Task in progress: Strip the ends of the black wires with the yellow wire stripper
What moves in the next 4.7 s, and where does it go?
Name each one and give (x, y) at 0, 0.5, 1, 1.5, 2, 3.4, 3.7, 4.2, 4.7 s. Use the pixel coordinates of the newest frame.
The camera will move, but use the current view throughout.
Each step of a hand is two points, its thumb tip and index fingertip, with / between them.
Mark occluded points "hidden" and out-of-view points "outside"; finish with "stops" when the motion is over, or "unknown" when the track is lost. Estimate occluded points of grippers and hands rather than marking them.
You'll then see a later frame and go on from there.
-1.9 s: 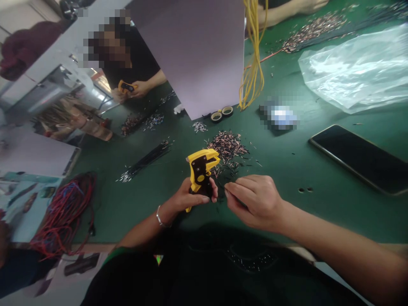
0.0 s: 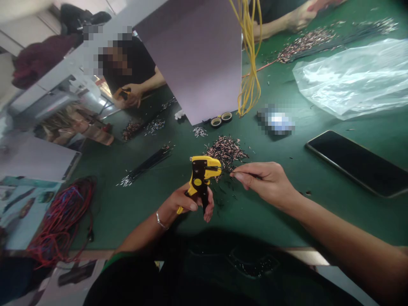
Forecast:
yellow and black wire stripper: (198, 180) (198, 182) (197, 180) (193, 174) (186, 167) (191, 168) (193, 171) (203, 179) (205, 183)
thin black wires: (245, 174) (244, 176) (245, 172) (243, 171) (243, 177) (252, 171) (247, 177) (238, 189) (235, 196)
left hand: (195, 209)/(211, 202) (200, 211)/(210, 205) (206, 207)/(207, 203) (203, 197)/(203, 194) (199, 188)/(201, 182) (203, 192)/(204, 182) (201, 198)/(209, 184) (212, 208)/(219, 191) (216, 207)/(219, 195)
right hand: (236, 175)/(230, 179) (235, 176)/(230, 182) (235, 173)/(228, 177) (234, 173)/(228, 175) (233, 178)/(228, 183) (239, 175)/(237, 182) (236, 175)/(236, 187) (232, 185)/(232, 199) (227, 190)/(228, 203)

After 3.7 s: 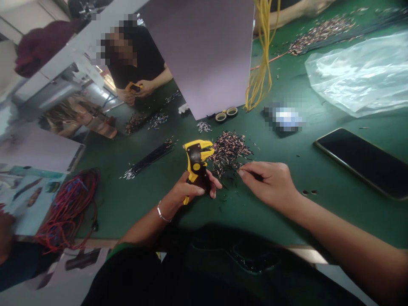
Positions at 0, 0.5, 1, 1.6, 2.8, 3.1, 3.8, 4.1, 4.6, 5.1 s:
yellow and black wire stripper: (196, 166) (207, 174) (209, 178) (207, 178) (205, 179) (205, 179) (201, 177) (195, 167) (197, 165) (202, 169)
thin black wires: (252, 173) (243, 185) (239, 192) (237, 194) (246, 171) (246, 171) (244, 168) (244, 170) (238, 188) (237, 189)
left hand: (204, 193)/(213, 179) (215, 203)/(223, 186) (220, 203)/(223, 191) (221, 196)/(215, 196) (207, 208)/(217, 201) (210, 207)/(216, 202) (212, 203)/(211, 201) (205, 193)/(210, 185) (211, 188)/(212, 178) (214, 194)/(214, 185)
right hand: (241, 171)/(240, 184) (237, 181)/(236, 195) (231, 186)/(231, 199) (230, 189)/(228, 198) (234, 172)/(231, 176) (234, 172)/(231, 176) (234, 171)/(231, 176) (233, 172)/(231, 176) (226, 189)/(225, 199) (226, 191)/(226, 200)

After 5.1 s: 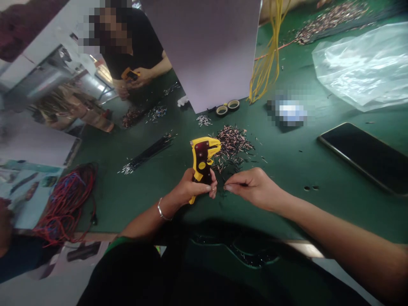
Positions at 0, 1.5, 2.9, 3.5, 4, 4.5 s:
yellow and black wire stripper: (201, 164) (213, 176) (205, 171) (206, 174) stops
thin black wires: (237, 184) (236, 182) (247, 165) (246, 169) stops
left hand: (214, 190)/(214, 180) (223, 196)/(221, 193) (206, 200)/(215, 194) (207, 204)/(217, 197) (209, 205)/(217, 197) (212, 204)/(215, 197)
right hand: (227, 186)/(226, 195) (230, 178)/(230, 192) (241, 166)/(234, 168) (241, 169)/(235, 174) (238, 169)/(237, 179) (238, 169)/(236, 178)

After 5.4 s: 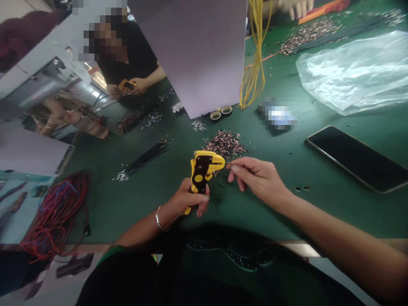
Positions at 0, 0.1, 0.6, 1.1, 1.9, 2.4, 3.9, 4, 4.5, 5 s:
yellow and black wire stripper: (199, 177) (199, 176) (200, 170) (180, 152) (197, 168) (201, 166) (200, 174) (200, 175) (201, 177) (202, 178)
thin black wires: (240, 166) (240, 167) (241, 165) (242, 162) (247, 161) (242, 163) (246, 167) stops
left hand: (210, 199)/(206, 199) (210, 197)/(206, 198) (203, 196)/(214, 185) (181, 181)/(195, 157) (197, 194)/(212, 173) (199, 204)/(214, 172) (192, 212)/(217, 183) (192, 213)/(217, 185) (192, 215)/(217, 189) (194, 215)/(217, 192)
right hand: (231, 168)/(227, 172) (231, 168)/(227, 171) (231, 167)/(229, 169) (232, 163)/(232, 166) (237, 161)/(235, 163) (235, 164)/(233, 164) (237, 169)/(233, 169) (237, 169)/(234, 169) (237, 167)/(232, 170) (237, 168)/(231, 171)

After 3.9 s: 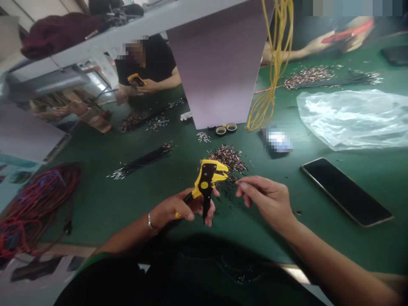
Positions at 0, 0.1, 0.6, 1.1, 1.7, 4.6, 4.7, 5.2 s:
thin black wires: (250, 184) (250, 184) (251, 184) (250, 185) (250, 185) hidden (241, 187) (245, 182)
left hand: (192, 222)/(219, 195) (192, 223)/(219, 197) (192, 225)/(219, 201) (195, 226)/(218, 204) (197, 225)/(214, 209) (197, 220)/(206, 205) (195, 217)/(206, 203) (191, 214)/(209, 200)

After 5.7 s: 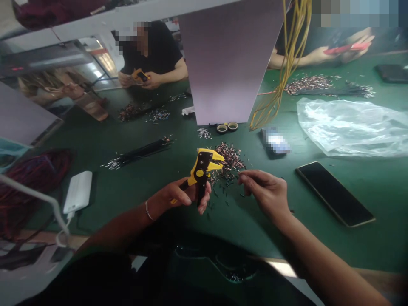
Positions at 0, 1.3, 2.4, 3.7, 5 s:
yellow and black wire stripper: (200, 173) (199, 155) (206, 165) (213, 174) (213, 179)
thin black wires: (250, 177) (237, 189) (247, 183) (241, 191) (234, 196)
left hand: (187, 205)/(209, 192) (198, 188)/(212, 174) (195, 198)/(217, 182) (202, 207)/(222, 190) (203, 211)/(220, 196)
right hand: (240, 177)/(238, 176) (228, 188)/(222, 191) (238, 180)/(232, 182) (235, 185)/(226, 187) (228, 190)/(224, 196)

